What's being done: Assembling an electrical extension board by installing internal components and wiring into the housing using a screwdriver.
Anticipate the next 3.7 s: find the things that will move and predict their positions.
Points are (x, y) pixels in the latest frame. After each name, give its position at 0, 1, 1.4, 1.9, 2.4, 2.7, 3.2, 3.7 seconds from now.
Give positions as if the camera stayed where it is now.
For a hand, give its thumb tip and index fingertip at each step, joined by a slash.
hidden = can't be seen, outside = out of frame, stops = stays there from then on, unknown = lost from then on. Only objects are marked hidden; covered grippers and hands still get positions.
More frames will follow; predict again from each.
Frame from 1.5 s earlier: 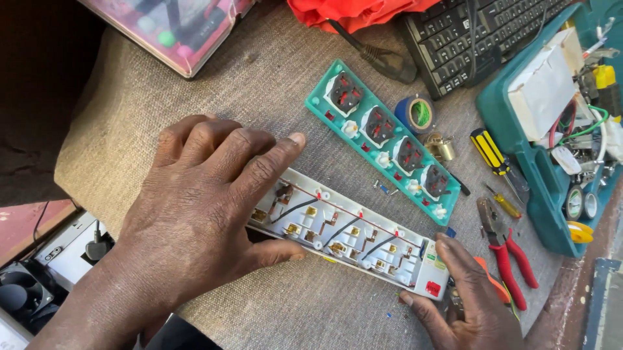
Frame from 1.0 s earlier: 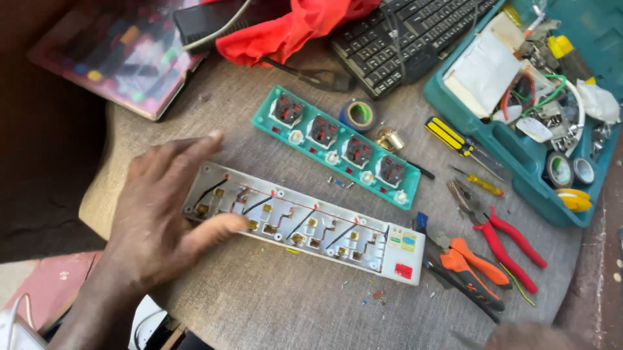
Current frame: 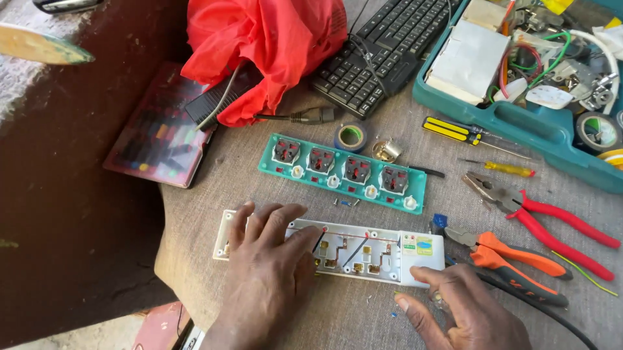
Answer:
white extension board housing: (329, 250) (326, 250) (337, 251) (322, 254) (309, 270) (304, 265) (310, 262) (322, 263)
clear tester screwdriver: (441, 302) (447, 298) (452, 291) (489, 250) (414, 256) (367, 259) (353, 258) (359, 258)
left hand: (307, 250)/(318, 236) (211, 236)/(234, 214) (265, 258)/(251, 223) (254, 275)/(231, 214) (263, 294)/(234, 242) (252, 278)/(241, 253) (247, 269)/(244, 252) (241, 270)/(251, 251)
right hand: (402, 299)/(416, 266) (403, 295)/(420, 266) (406, 297)/(424, 268) (491, 291)/(479, 253) (497, 251)/(469, 234) (417, 256)/(404, 251) (404, 263)/(392, 257) (415, 267)/(403, 254)

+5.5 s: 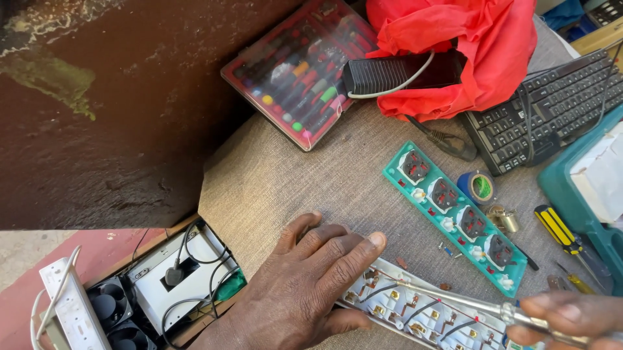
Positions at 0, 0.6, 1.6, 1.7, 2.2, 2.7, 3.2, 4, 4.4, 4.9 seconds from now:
clear tester screwdriver: hidden (456, 238) (371, 189) (368, 189) (382, 188) (508, 217) (491, 255) (476, 262) (475, 256) (492, 257)
left hand: (378, 326)/(379, 238) (370, 329)/(371, 232) (369, 330)/(367, 229) (369, 331)/(368, 228) (370, 330)/(366, 226) (353, 278)/(377, 261) (360, 295)/(370, 283) (347, 285)/(362, 267) (376, 282)/(374, 265) (376, 270)/(372, 278)

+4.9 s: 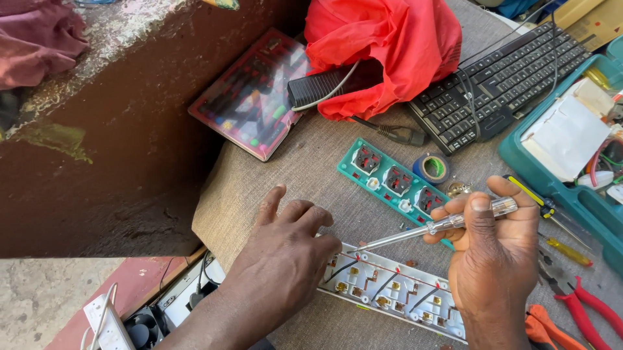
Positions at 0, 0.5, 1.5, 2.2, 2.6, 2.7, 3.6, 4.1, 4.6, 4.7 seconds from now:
white extension board housing: (392, 290) (392, 290) (392, 290) (392, 290) (391, 291) (388, 277) (384, 261) stops
clear tester screwdriver: (431, 227) (446, 233) (452, 259) outside (503, 347) (498, 338) outside outside outside outside
small copper contact: hidden hidden (396, 287) hidden hidden hidden (388, 339) (382, 334) (383, 334) (383, 328)
left hand: (326, 253)/(326, 261) (333, 249)/(330, 259) (400, 297)/(417, 270) outside outside (381, 339)/(399, 336) (353, 342)/(361, 336) outside/(382, 342) outside/(381, 337) outside/(381, 337)
right hand: (479, 199)/(492, 184) (491, 204)/(499, 188) (470, 274)/(474, 258) outside outside/(502, 340) outside/(495, 331) outside outside stops

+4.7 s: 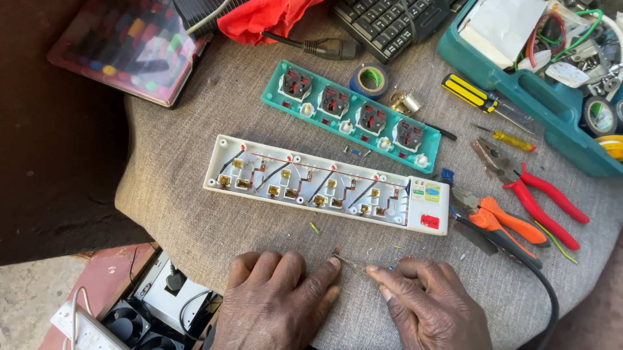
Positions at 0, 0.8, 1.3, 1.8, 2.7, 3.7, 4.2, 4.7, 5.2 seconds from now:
clear tester screwdriver: (391, 284) (410, 283) (414, 283) (415, 284) (376, 283) (359, 290) (359, 290) (371, 290) (369, 287)
small copper contact: (336, 253) (324, 259) (328, 256) (317, 239) (321, 249) stops
left hand: (343, 290)/(336, 261) (323, 269)/(319, 247) (320, 256)/(314, 263) (304, 250)/(310, 236) (303, 274)/(315, 249) (313, 282)/(313, 255) (313, 275)/(312, 256) (318, 265)/(313, 263) (321, 279)/(322, 261)
right hand: (389, 291)/(372, 270) (408, 295)/(399, 264) (408, 293)/(401, 260) (410, 293)/(401, 259) (381, 292)/(373, 265) (376, 293)/(354, 267) (369, 294)/(356, 266) (373, 291)/(367, 263) (367, 285)/(355, 256)

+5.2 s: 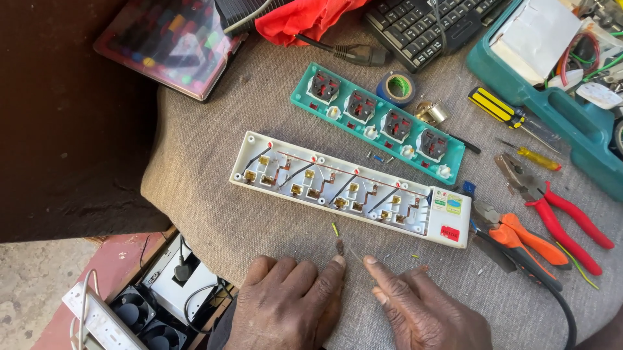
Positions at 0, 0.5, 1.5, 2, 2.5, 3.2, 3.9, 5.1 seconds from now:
clear tester screwdriver: (386, 289) (375, 289) (447, 295) (374, 261) stops
yellow and black screwdriver: (515, 120) (515, 120) (515, 120) (517, 112) outside (473, 273) (456, 258) (447, 246)
small copper contact: (340, 248) (345, 248) (356, 249) (357, 247) (350, 248) stops
left hand: (339, 276)/(340, 259) (333, 252)/(325, 256) (355, 245)/(348, 249) (347, 252)/(350, 250) (334, 286)/(343, 263) (335, 286)/(345, 253) (340, 284)/(344, 255) (340, 281)/(342, 253)
right hand: (382, 287)/(373, 257) (376, 298)/(366, 261) (453, 298)/(454, 261) (517, 114)/(511, 89) (584, 139)/(618, 118) (451, 267)/(453, 252) (384, 255)/(389, 248) (376, 249)/(388, 246)

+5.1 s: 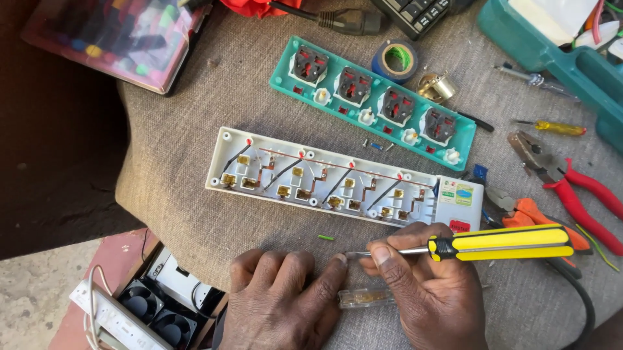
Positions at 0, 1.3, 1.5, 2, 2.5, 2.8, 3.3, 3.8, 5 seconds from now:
yellow and black screwdriver: (459, 247) (468, 272) (466, 269) (469, 272) (473, 279) (469, 267) (473, 266) (468, 267) (467, 267)
left hand: (340, 292)/(340, 260) (337, 284)/(342, 257) (334, 284)/(343, 258) (334, 288)/(341, 259) (333, 285)/(338, 256) (328, 279)/(340, 257) (334, 285)/(342, 258) (328, 282)/(341, 259) (328, 277)/(341, 258)

